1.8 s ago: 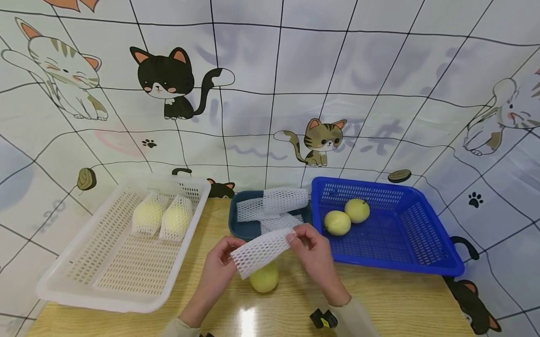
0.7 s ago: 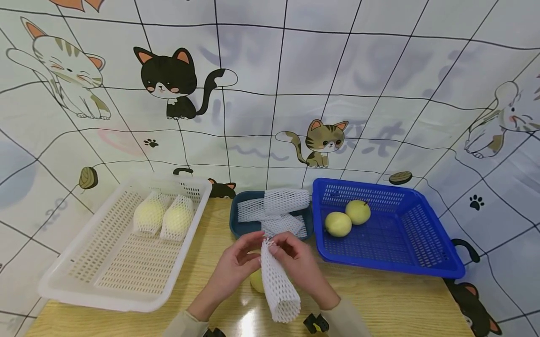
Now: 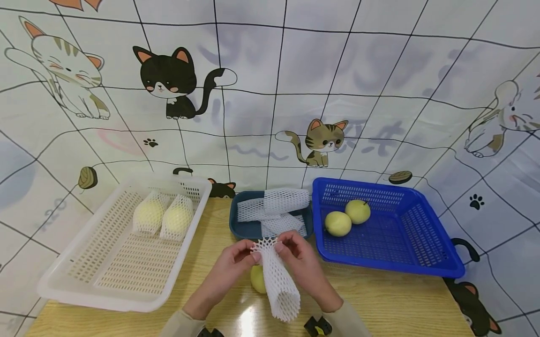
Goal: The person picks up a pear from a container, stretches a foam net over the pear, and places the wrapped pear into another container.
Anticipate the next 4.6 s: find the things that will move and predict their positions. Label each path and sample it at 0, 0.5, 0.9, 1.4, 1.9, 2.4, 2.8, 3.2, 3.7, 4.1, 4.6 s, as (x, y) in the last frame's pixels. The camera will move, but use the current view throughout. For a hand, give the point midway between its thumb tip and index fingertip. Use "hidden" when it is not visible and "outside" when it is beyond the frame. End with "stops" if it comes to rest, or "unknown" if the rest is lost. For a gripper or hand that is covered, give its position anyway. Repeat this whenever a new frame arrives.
white foam net: (278, 279) (274, 249) (271, 259) (268, 262) (264, 265) (265, 267) (266, 269) (267, 272) (268, 269) (265, 273) (266, 277)
left hand: (264, 254) (252, 243) (256, 241) (256, 251) (251, 254) (252, 259) (254, 262) (254, 266) stops
right hand: (280, 245) (286, 242) (282, 248) (277, 254) (275, 252) (278, 254) (285, 258) (289, 260) (284, 261) stops

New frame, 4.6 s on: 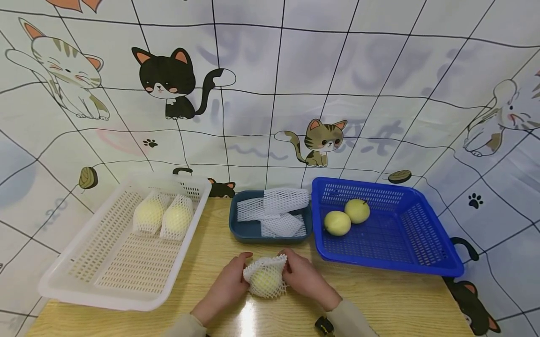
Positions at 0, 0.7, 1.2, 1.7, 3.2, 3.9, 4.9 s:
yellow pear: (265, 280) (265, 278) (266, 276) (262, 265) (262, 258) (272, 261) (276, 252)
white foam net: (265, 276) (264, 273) (266, 272) (258, 258) (262, 252) (272, 258) (278, 248)
left hand: (252, 269) (268, 271) (269, 278) (266, 265) (266, 253) (264, 243) (265, 260)
right hand: (284, 264) (271, 275) (274, 282) (276, 266) (283, 249) (277, 252) (279, 246)

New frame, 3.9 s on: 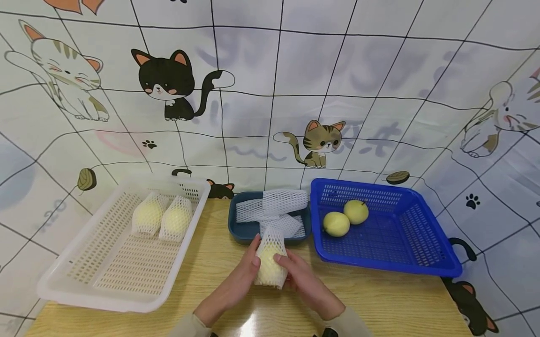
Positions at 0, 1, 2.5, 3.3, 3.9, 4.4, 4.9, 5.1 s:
yellow pear: (271, 262) (275, 253) (268, 244) (256, 244) (249, 244) (212, 240) (161, 225) (137, 219)
white foam net: (271, 258) (276, 248) (268, 242) (256, 242) (249, 243) (214, 238) (163, 222) (141, 216)
left hand: (263, 243) (264, 261) (259, 248) (251, 237) (251, 239) (215, 232) (163, 219) (142, 212)
right hand: (276, 253) (278, 247) (280, 244) (271, 257) (273, 262) (251, 256) (197, 267) (184, 269)

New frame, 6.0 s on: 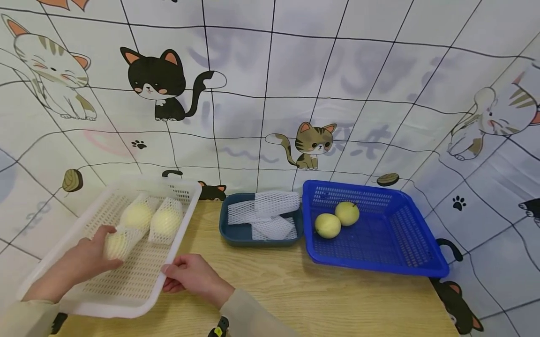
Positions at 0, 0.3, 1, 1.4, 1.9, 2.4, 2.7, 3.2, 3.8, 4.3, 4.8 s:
yellow pear: (116, 246) (111, 252) (107, 253) (104, 254) (100, 258) (94, 263) stops
white foam net: (121, 243) (117, 249) (113, 250) (110, 251) (104, 256) (96, 263) stops
right hand: (165, 272) (164, 273) (164, 273) (163, 273) (200, 255) (270, 244) (309, 243) (339, 245) (350, 229) (368, 197) (366, 199)

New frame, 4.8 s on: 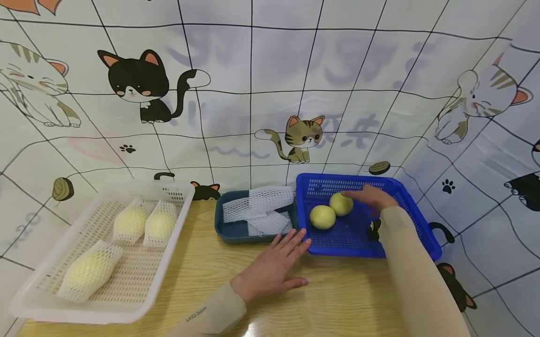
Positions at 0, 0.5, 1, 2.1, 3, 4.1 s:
yellow pear: (341, 203) (340, 204) (340, 204) (334, 191) (306, 236) (255, 282)
right hand: (358, 190) (346, 199) (342, 202) (336, 187) (305, 232) (258, 280)

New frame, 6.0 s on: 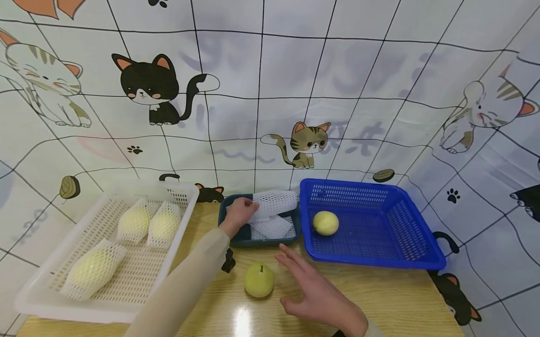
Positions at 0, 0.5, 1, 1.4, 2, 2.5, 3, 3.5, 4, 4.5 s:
white foam net: (275, 202) (273, 198) (263, 212) (263, 250) (265, 279) (256, 273) (268, 263) (259, 265) (258, 271) (258, 269)
left hand: (258, 204) (254, 196) (242, 202) (250, 222) (265, 247) (258, 239) (253, 242) (246, 249) (246, 260) (247, 261)
right hand: (281, 278) (287, 269) (308, 245) (299, 235) (273, 240) (280, 249) (286, 242) (276, 251) (274, 256) (276, 258)

